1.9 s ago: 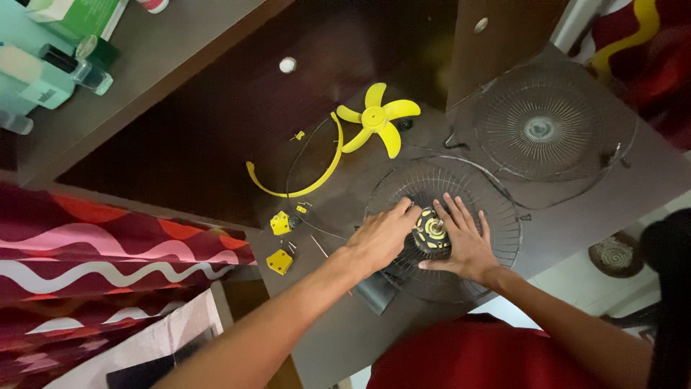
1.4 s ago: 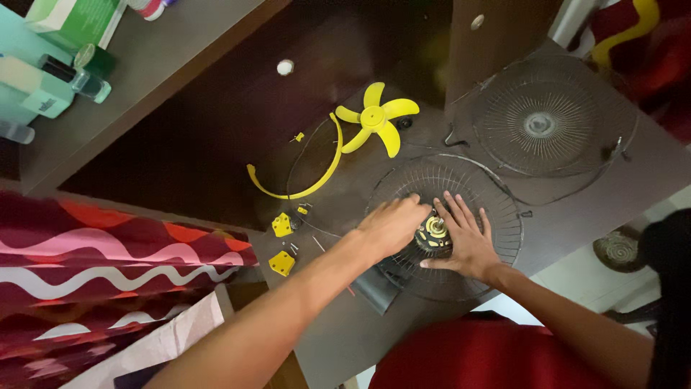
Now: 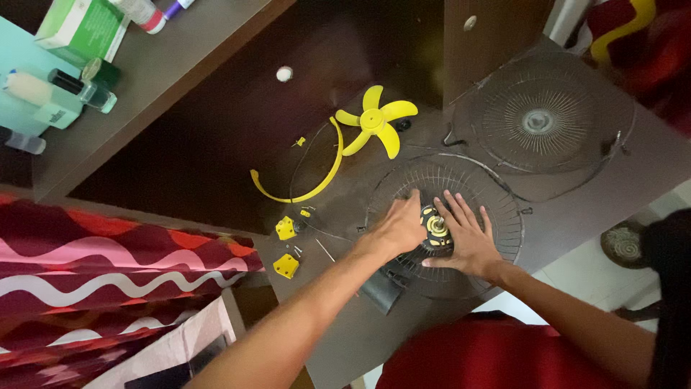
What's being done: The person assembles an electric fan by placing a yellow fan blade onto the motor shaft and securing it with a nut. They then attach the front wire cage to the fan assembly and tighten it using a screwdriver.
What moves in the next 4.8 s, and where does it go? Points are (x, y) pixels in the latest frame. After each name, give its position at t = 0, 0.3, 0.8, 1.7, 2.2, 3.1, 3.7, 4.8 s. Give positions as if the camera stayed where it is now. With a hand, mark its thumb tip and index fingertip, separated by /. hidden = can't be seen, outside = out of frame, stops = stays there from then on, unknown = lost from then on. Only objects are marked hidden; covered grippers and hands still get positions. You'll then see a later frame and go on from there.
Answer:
small screwdriver: (412, 196) (425, 207) (424, 209) (415, 204) (422, 209) (421, 220) (427, 212) (425, 204)
left hand: (418, 225)/(415, 192) (404, 231)/(424, 215) (422, 224)/(416, 222) (412, 226)/(419, 209) (399, 230)/(417, 215) (426, 222)/(412, 218) (405, 228)/(418, 213) (420, 224)/(419, 213)

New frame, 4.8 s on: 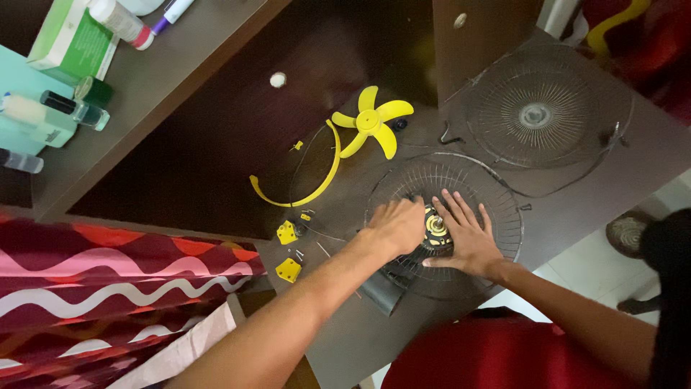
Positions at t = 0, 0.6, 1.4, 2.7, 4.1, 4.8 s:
small screwdriver: (419, 201) (424, 208) hidden (428, 209) (418, 214) (412, 224)
left hand: (415, 221)/(414, 210) (403, 223)/(407, 223) (410, 220)/(407, 219) (408, 230)/(425, 223) (402, 234)/(410, 231) (412, 218)/(409, 219)

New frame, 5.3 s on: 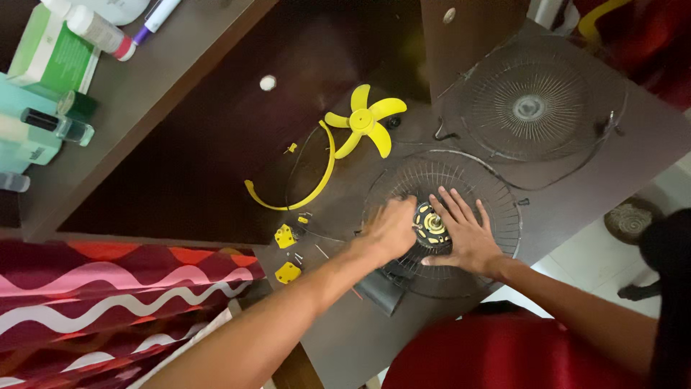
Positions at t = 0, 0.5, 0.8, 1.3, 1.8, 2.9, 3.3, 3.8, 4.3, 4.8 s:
small screwdriver: (413, 224) (416, 216) (431, 206) stops
left hand: (404, 227)/(408, 212) (410, 218)/(409, 212) (416, 211)/(424, 206) (421, 210)/(422, 202) (425, 211)/(421, 203) (426, 210)/(417, 210) (423, 221)/(421, 216) (419, 224)/(423, 219) (413, 219)/(412, 217) (431, 218)/(430, 212)

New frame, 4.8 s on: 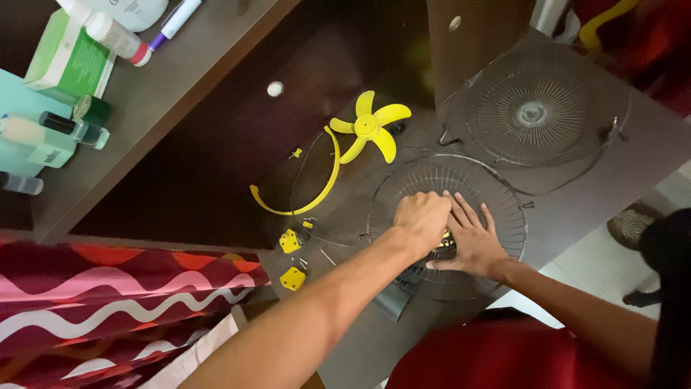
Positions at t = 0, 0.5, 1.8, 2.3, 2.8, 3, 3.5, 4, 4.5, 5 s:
left hand: (435, 224)/(434, 217) (431, 215)/(423, 213) (412, 218)/(416, 216) (426, 215)/(425, 209) (431, 213)/(428, 206) (424, 210)/(418, 208) (425, 208)/(416, 206) (418, 215)/(413, 211) (413, 234)/(421, 223) (413, 226)/(418, 223)

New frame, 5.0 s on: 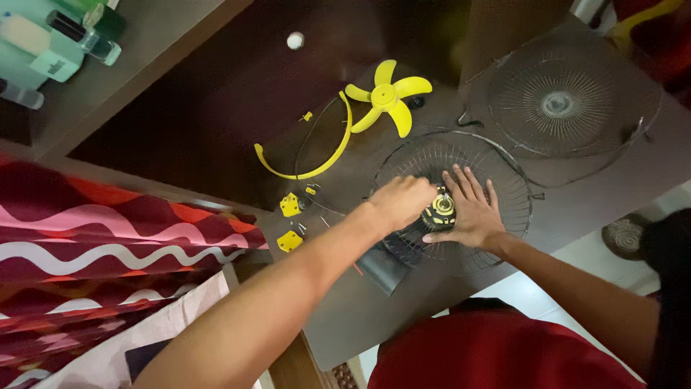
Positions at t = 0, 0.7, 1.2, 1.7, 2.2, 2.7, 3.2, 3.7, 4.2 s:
left hand: (419, 200)/(424, 199) (423, 199)/(421, 188) (422, 188)/(419, 182) (415, 195)/(410, 195) (418, 199)/(411, 192) (418, 201)/(419, 199) (421, 196)/(422, 196) (422, 198)/(418, 189) (429, 186)/(425, 181)

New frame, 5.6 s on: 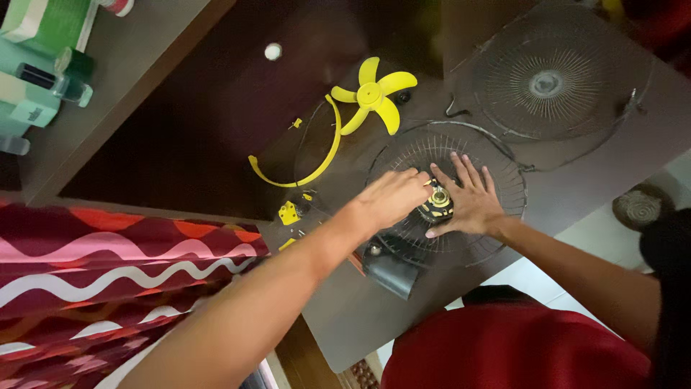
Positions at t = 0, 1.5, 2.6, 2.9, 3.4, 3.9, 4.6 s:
left hand: (408, 200)/(418, 196) (409, 180)/(404, 175) (403, 198)/(414, 195) (409, 194)/(418, 188) (411, 184)/(415, 183) (414, 182)/(414, 171) (421, 175)/(412, 171)

